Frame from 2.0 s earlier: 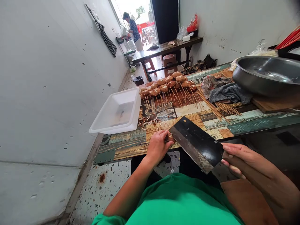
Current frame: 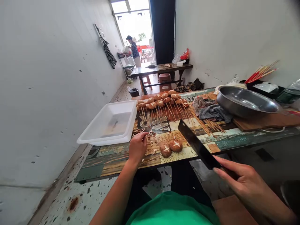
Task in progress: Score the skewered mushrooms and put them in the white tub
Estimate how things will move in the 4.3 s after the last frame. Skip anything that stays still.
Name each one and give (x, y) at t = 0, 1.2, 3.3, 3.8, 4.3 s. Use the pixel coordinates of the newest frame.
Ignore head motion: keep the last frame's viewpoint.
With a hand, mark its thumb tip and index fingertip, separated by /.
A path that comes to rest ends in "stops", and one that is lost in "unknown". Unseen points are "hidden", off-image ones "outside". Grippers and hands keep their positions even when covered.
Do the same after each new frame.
cleaver with wooden handle: (201, 149) (191, 133) (186, 135) stops
bunch of bare bamboo skewers: (206, 124) (206, 124) (197, 110) (198, 112) (202, 114)
left hand: (147, 136)/(150, 134) (151, 145)/(150, 150) unknown
right hand: (212, 167)/(208, 161) (190, 147)/(193, 144) (194, 117)/(197, 117) (195, 117)/(197, 116) (198, 119)/(201, 118)

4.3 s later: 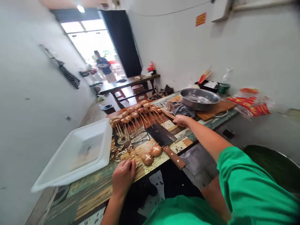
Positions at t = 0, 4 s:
bunch of bare bamboo skewers: (171, 116) (205, 99)
left hand: (134, 160)/(133, 168) (134, 160)/(135, 162)
right hand: (170, 120)/(172, 119) (210, 97)/(212, 94)

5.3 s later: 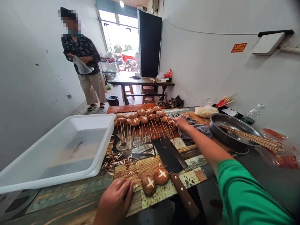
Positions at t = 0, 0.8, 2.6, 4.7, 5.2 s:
bunch of bare bamboo skewers: (253, 139) (253, 139) (274, 125) hidden hidden

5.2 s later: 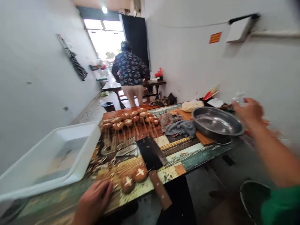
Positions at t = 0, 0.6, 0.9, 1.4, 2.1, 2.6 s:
cleaver with wooden handle: (152, 157) (150, 158) (149, 157) (185, 151) (176, 141) (167, 149)
skewer with two scored mushrooms: (134, 179) (134, 179) (134, 179) (126, 163) (151, 151) (152, 151)
left hand: (110, 185)/(112, 185) (113, 198)/(111, 189) (105, 198)/(101, 202) (96, 194)/(95, 202) (135, 174)/(138, 171) (117, 187)/(120, 180)
right hand: (234, 99)/(243, 99) (159, 200)/(164, 177) (158, 189)/(161, 173) (194, 181)/(195, 166) (179, 162)/(186, 166) (138, 164)/(140, 161)

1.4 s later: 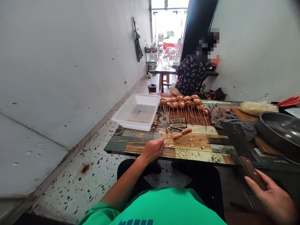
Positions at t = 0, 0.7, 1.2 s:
cleaver with wooden handle: (241, 148) (233, 135) (233, 136)
skewer with two scored mushrooms: (182, 134) (200, 134) (204, 134)
left hand: (164, 143)/(161, 147) (188, 144)/(190, 143) (179, 145)/(180, 143)
right hand: (247, 175)/(248, 165) (230, 154)/(234, 161) (198, 137)/(197, 137)

